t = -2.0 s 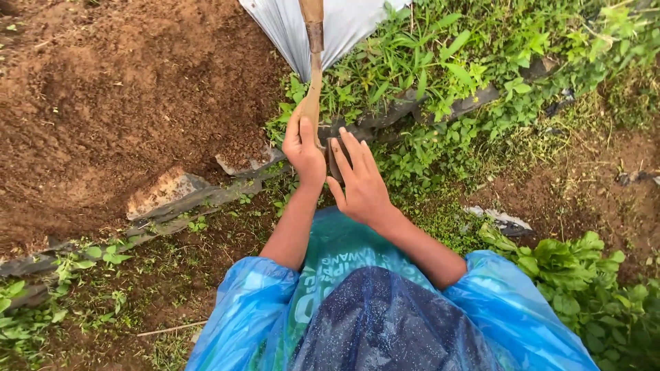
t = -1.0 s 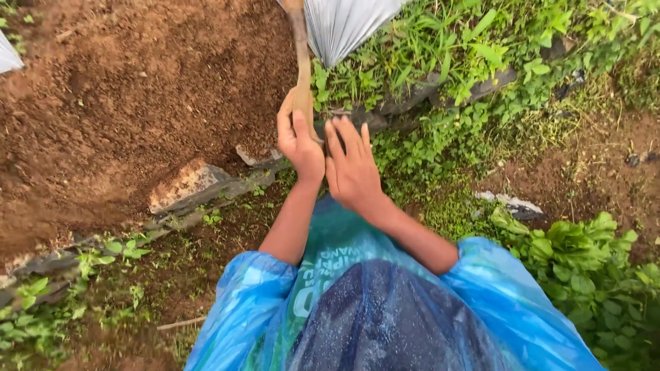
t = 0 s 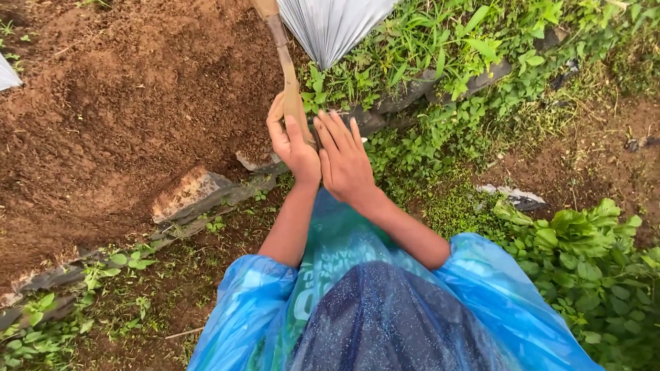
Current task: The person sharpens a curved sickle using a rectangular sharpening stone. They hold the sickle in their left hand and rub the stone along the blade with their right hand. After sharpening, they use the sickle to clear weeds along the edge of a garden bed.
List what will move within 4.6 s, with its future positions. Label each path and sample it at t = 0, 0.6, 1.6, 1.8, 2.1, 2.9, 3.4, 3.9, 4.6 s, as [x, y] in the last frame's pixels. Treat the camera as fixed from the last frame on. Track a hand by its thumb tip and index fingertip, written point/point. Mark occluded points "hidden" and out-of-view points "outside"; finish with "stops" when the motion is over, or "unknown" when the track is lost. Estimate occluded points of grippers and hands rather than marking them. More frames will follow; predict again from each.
curved sickle with wooden handle: [291, 82] [292, 81] [303, 83] [298, 81] [299, 81] [304, 82] [307, 83] [321, 80] [347, 68]
reddish rectangular sharpening stone: [323, 136] [324, 132] [332, 135] [331, 133] [331, 134] [336, 134] [346, 132] [361, 135] [396, 136]
left hand: [287, 117]/[284, 98] [286, 113]/[285, 95] [296, 115]/[296, 97] [295, 116]/[292, 98] [294, 119]/[290, 100] [297, 115]/[293, 97] [301, 114]/[297, 97] [312, 116]/[310, 97] [339, 103]/[336, 86]
right hand: [321, 149]/[315, 119] [321, 138]/[315, 112] [331, 140]/[329, 116] [329, 139]/[327, 116] [330, 138]/[330, 117] [333, 137]/[334, 121] [341, 135]/[342, 119] [358, 137]/[358, 120] [393, 143]/[393, 126]

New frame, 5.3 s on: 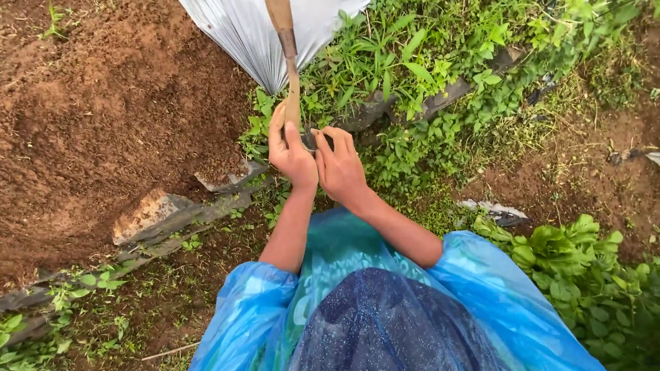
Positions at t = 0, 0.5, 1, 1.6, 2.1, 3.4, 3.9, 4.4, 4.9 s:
curved sickle with wooden handle: [294, 88] [292, 83] [267, 94] [190, 173] [163, 191] [253, 159] [252, 164] [246, 168] [244, 169]
reddish rectangular sharpening stone: [319, 143] [340, 139] [325, 148] [256, 97] [165, 29] stops
left hand: [290, 122]/[286, 107] [288, 117]/[284, 101] [267, 127]/[262, 115] [192, 200]/[187, 191] [161, 221]/[161, 209] [212, 124]/[215, 120] [198, 127]/[210, 128] [178, 135]/[192, 138] [160, 143]/[169, 140]
right hand: [319, 147]/[316, 130] [338, 146]/[336, 127] [326, 153]/[322, 136] [240, 85]/[242, 79] [147, 16]/outside [259, 180]/[278, 189] [262, 188]/[278, 195] [263, 193]/[277, 198] [261, 193]/[276, 201]

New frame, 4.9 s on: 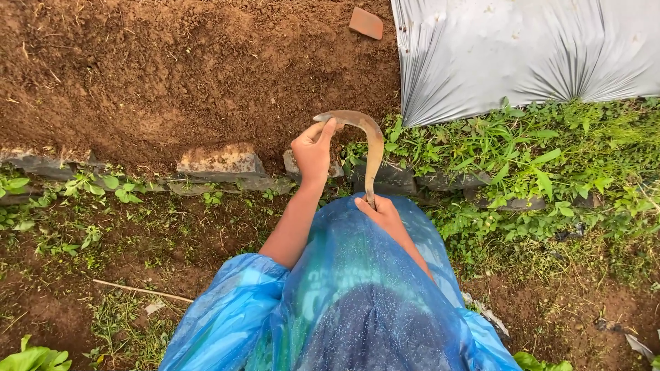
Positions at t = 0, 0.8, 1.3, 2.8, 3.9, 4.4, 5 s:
curved sickle with wooden handle: [370, 177] [378, 176] [433, 176] [435, 153] [428, 156] [426, 162] [419, 145]
small bunch of green weeds: hidden [358, 152] [358, 152] [384, 149] [369, 149] stops
left hand: [332, 120]/[336, 120] [300, 124]/[304, 117] [300, 137]/[312, 134] [393, 170]/[383, 172] [374, 148]/[371, 141] [373, 148]/[369, 143] [368, 154]/[357, 145]
right hand: [358, 201]/[365, 215] [362, 197]/[366, 216] [414, 189]/[411, 188] [435, 166]/[429, 164] [430, 165]/[428, 161] [426, 171]/[425, 166] [418, 157]/[416, 158]

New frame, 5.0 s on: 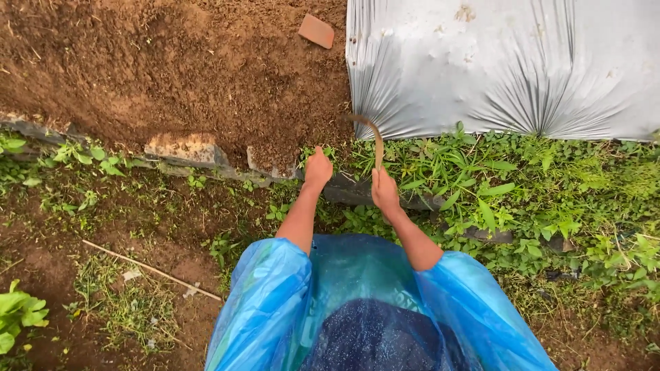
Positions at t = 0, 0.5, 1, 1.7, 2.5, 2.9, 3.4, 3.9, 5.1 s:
curved sickle with wooden handle: [378, 158] [371, 155] [374, 155] [358, 165] [354, 162] [353, 172] [347, 171] [360, 161] [373, 174]
small bunch of green weeds: [316, 155] [315, 158] [313, 157] [309, 158] [309, 167] [311, 176] [306, 185] [309, 158] [312, 159]
left hand: [325, 159]/[317, 149] [324, 164]/[323, 157] [322, 167]/[322, 160] [316, 171]/[313, 164] [320, 179]/[315, 170] [320, 185]/[316, 177] [311, 192]/[304, 186] [318, 154]/[304, 153] [308, 158]/[302, 154]
right hand: [374, 170]/[375, 170] [368, 166]/[370, 164] [371, 167]/[369, 172] [358, 176]/[363, 171] [354, 173]/[360, 168] [358, 181]/[363, 176] [353, 181]/[357, 174] [360, 173]/[367, 167] [375, 185]/[381, 180]

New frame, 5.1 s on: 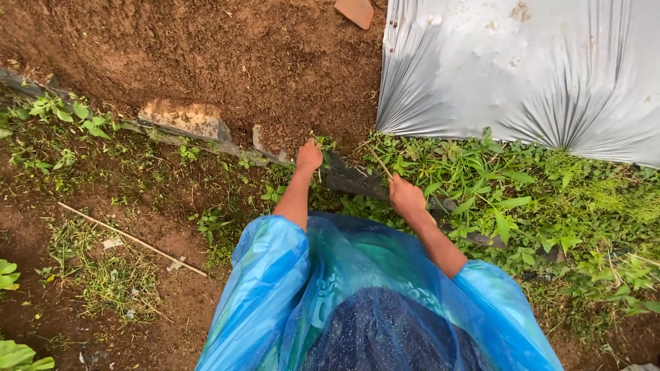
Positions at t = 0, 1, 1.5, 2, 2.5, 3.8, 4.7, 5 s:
curved sickle with wooden handle: [387, 171] [384, 176] [361, 165] [351, 163] [351, 165] [375, 180] [357, 171] [355, 173]
small bunch of green weeds: [323, 147] [321, 144] [312, 149] [316, 151] [309, 162] hidden hidden hidden
left hand: [317, 145]/[311, 140] [326, 145]/[314, 139] [313, 149]/[306, 142] [314, 150]/[310, 146] [310, 167]/[304, 163] [323, 139]/[318, 136] [311, 162]/[311, 154] [299, 168]/[304, 154]
right hand: [388, 183]/[394, 178] [385, 186]/[391, 180] [363, 173]/[369, 166] [354, 172]/[359, 164] [351, 176]/[357, 174] [368, 191]/[375, 191] [355, 180]/[362, 176] [352, 182]/[360, 178]

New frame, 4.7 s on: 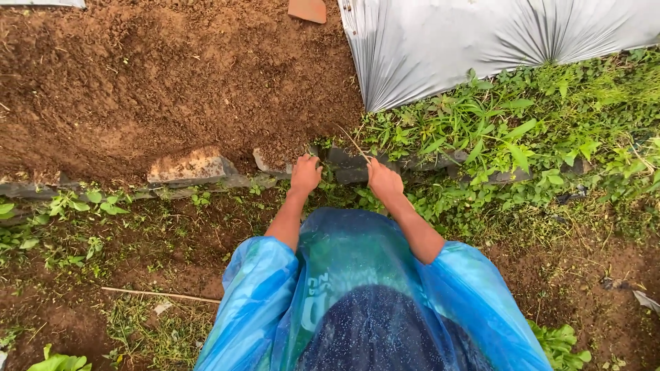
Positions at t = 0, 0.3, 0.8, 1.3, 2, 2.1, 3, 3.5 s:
curved sickle with wooden handle: [366, 158] [364, 161] [368, 167] [389, 192] [391, 198] [393, 197] [391, 197] [389, 190]
left hand: [320, 166]/[317, 159] [311, 176]/[312, 161] [312, 171]/[325, 152] [324, 169]/[327, 168] [342, 171]/[343, 171] [344, 172]/[345, 165] [369, 149]/[367, 146] [351, 137]/[350, 139]
right hand: [367, 167]/[372, 161] [366, 170]/[371, 164] [365, 180]/[372, 176] [382, 204]/[379, 208] [383, 209]/[379, 212] [384, 209]/[382, 208] [382, 207]/[376, 212] [381, 199]/[376, 214]

